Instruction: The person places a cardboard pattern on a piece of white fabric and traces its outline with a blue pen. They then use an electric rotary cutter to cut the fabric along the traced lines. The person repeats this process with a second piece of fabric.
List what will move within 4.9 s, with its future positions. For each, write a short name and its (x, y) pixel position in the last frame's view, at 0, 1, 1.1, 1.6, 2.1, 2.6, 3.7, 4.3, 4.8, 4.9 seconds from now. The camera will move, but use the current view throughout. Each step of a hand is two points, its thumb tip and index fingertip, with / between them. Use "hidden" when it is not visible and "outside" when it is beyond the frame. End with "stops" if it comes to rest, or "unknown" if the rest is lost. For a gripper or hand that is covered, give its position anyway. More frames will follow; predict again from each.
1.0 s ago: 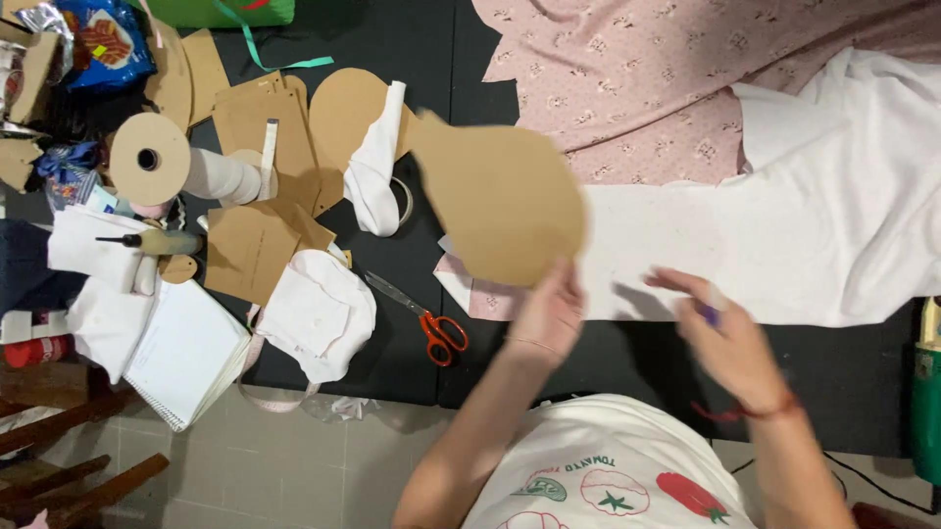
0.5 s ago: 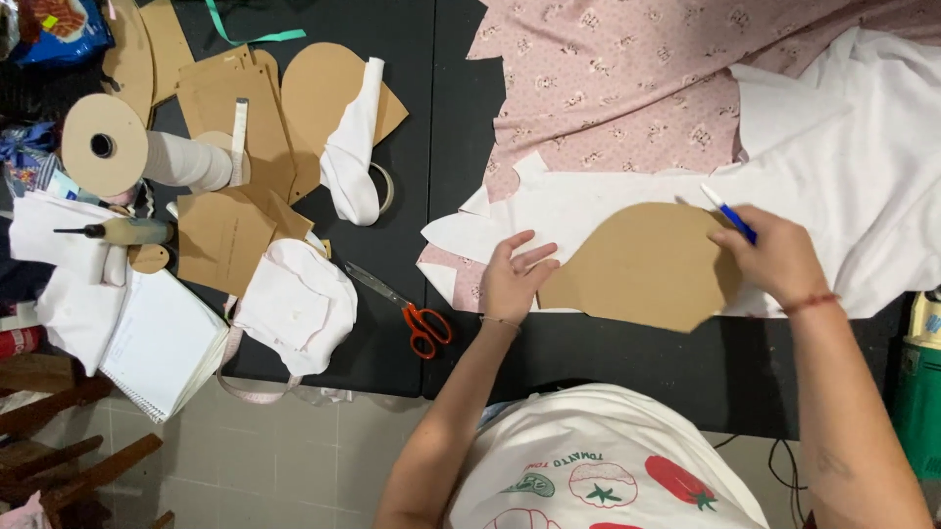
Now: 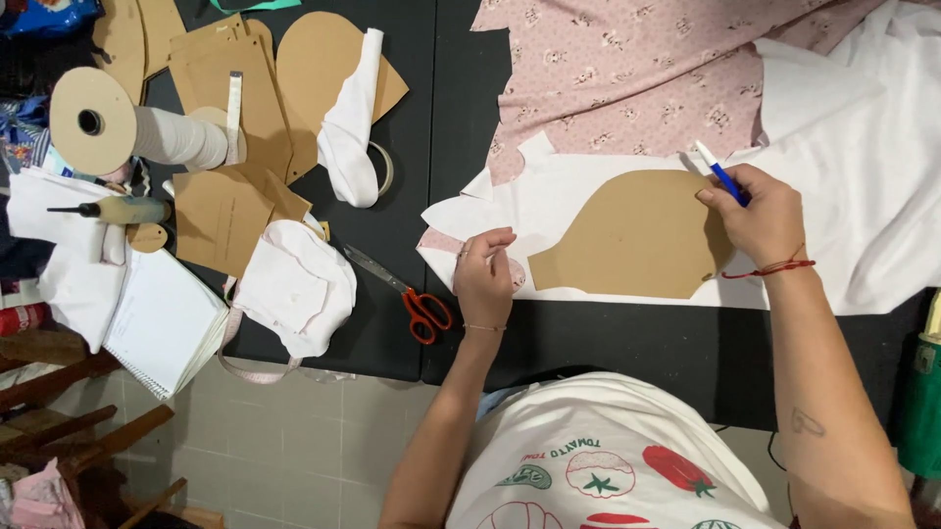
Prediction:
vase-shaped cardboard pattern: (643, 237) (638, 235) (638, 234) (635, 234) (646, 233) (636, 229) (625, 235) (649, 239) (622, 230) (609, 228)
blue pen with white cap: (723, 176) (722, 176) (723, 176) (724, 175) (581, 231) (544, 240) (650, 177) (849, 247) (724, 227) (706, 227)
left hand: (493, 252)/(511, 239) (638, 304)/(660, 273) (639, 306)/(660, 275) (642, 323)/(656, 278) (641, 341)/(641, 297) (638, 345)/(626, 309) (637, 335)/(631, 288) (510, 234)/(525, 230) (455, 214)/(432, 190) (459, 214)/(436, 194)
right hand: (704, 192)/(713, 188) (695, 196)/(714, 184) (699, 195)/(714, 186) (701, 195)/(715, 185) (557, 250)/(558, 238) (530, 263)/(534, 256) (602, 211)/(595, 205) (756, 241)/(764, 229) (695, 248)/(718, 226) (677, 244)/(700, 226)

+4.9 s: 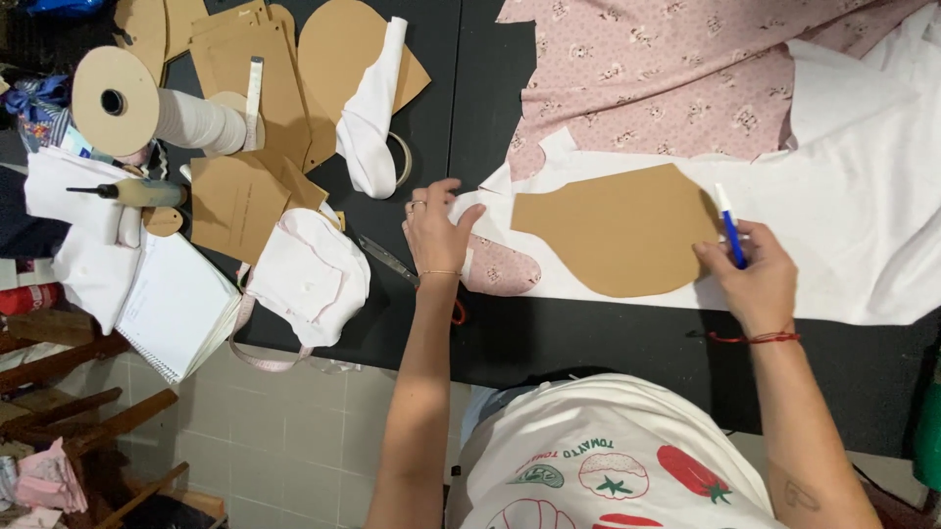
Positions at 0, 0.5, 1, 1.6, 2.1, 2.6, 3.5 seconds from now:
vase-shaped cardboard pattern: (629, 228) (610, 229) (692, 175) (861, 126) (631, 236) (610, 228) (610, 232)
blue pen with white cap: (731, 229) (714, 228) (815, 207) (915, 200) (742, 236) (713, 231) (715, 233)
left hand: (478, 208)/(456, 186) (473, 201)/(459, 201) (474, 203)/(462, 187) (638, 260)/(655, 239) (503, 219)/(489, 182) (506, 214)/(506, 197) (503, 212)/(509, 207)
right hand: (700, 246)/(724, 228) (685, 245)/(703, 237) (780, 210)/(792, 218) (870, 195)/(890, 209) (714, 254)/(727, 248) (689, 246)/(701, 239) (688, 250)/(704, 245)

